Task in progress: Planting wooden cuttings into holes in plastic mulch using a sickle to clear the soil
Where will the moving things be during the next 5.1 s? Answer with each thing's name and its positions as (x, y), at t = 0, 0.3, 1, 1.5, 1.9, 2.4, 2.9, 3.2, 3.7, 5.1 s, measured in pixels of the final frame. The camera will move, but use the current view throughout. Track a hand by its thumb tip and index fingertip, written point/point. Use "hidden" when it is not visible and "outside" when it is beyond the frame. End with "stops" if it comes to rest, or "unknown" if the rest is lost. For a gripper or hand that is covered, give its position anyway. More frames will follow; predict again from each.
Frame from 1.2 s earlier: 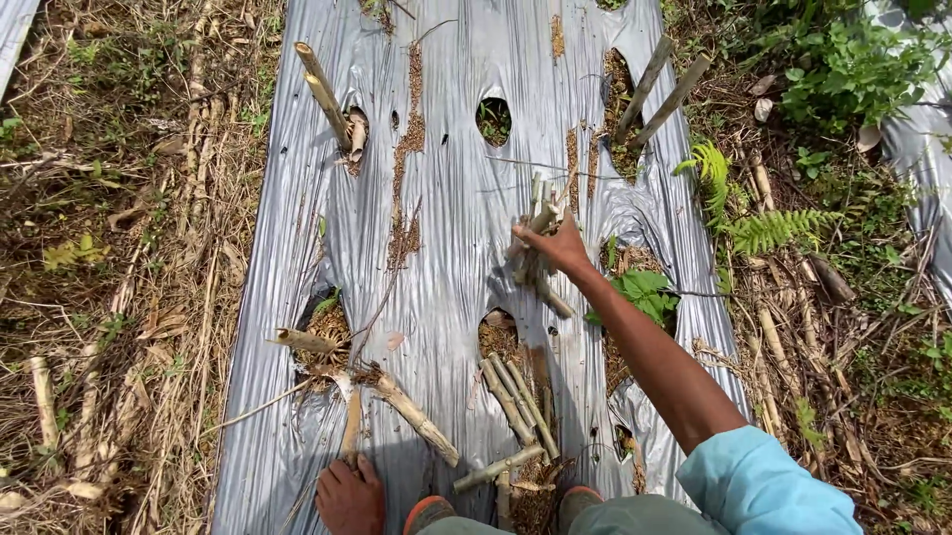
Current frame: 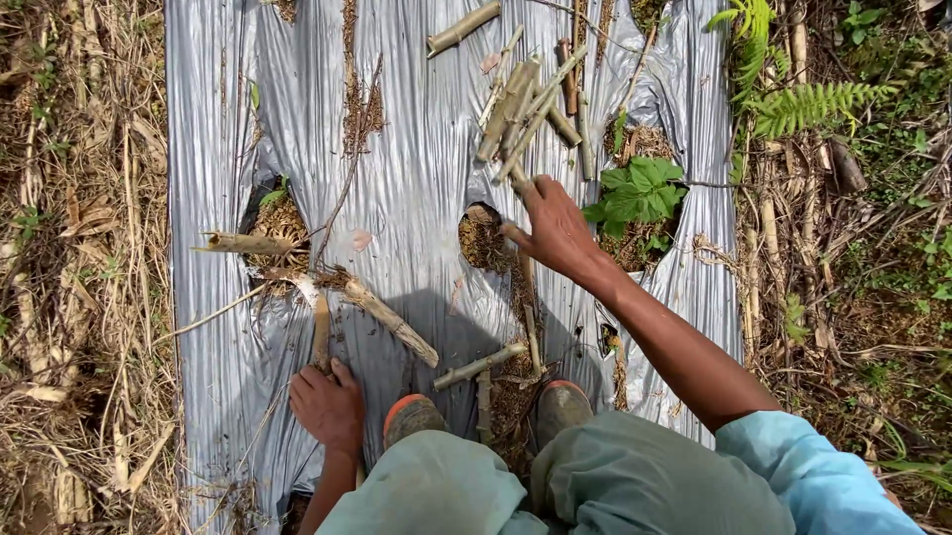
sickle with wooden handle: (320, 330) (323, 327) (318, 328) (327, 354) (298, 377) (277, 382) (203, 347) stops
small bunch of wooden cuttings: (480, 367) (471, 370) (503, 363) (508, 331) (540, 83) outside stops
pale dry stalk with roots: (390, 320) (390, 320) (390, 320) (390, 320) (390, 320) (390, 320) (376, 304) (331, 264) hidden hidden
small green weed: (274, 195) (274, 195) (274, 195) (274, 195) (274, 195) (274, 195) (274, 195) (274, 195) (274, 195) (231, 143)
left hand: (333, 362)/(317, 376) (334, 360)/(312, 367) (329, 363)/(308, 371) (348, 398)/(333, 417) (325, 429)/(320, 444) (307, 432)/(297, 444) (229, 378)/(230, 390) (217, 376)/(226, 392) (226, 373)/(225, 393) (224, 369)/(226, 390)
right hand: (505, 229)/(513, 185) (498, 369)/(491, 346) (500, 353)/(513, 339) (519, 322)/(528, 308) (546, 108)/(585, 77) (450, 251)/(449, 219) (367, 291)/(387, 271) (312, 237)/(352, 242) (345, 180)/(328, 174) (198, 157)/(197, 139)

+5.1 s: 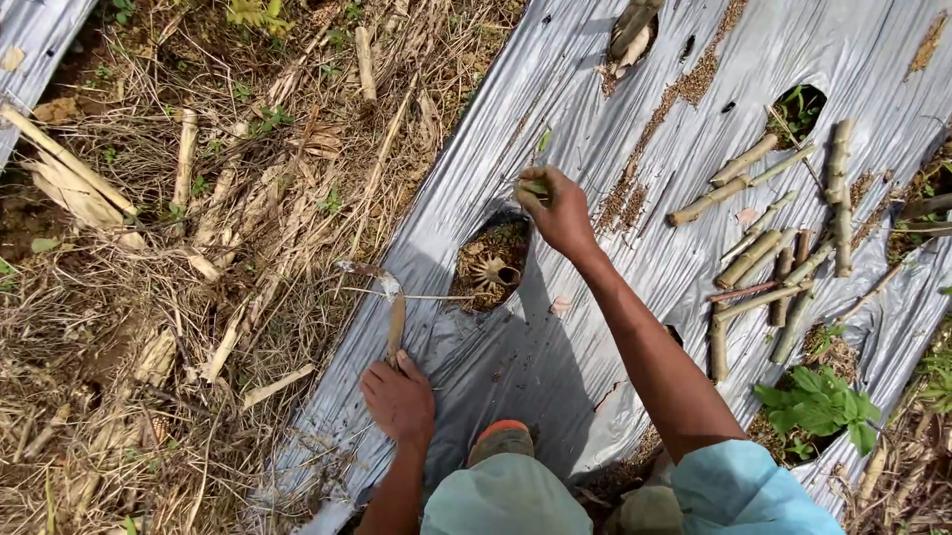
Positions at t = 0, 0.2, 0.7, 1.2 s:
stalk stump with spiky roots: (501, 273) (501, 273) (522, 205) (524, 238)
right hand: (519, 194)/(523, 178) (497, 281)/(508, 234) (501, 175)/(512, 194) (519, 221)/(519, 234)

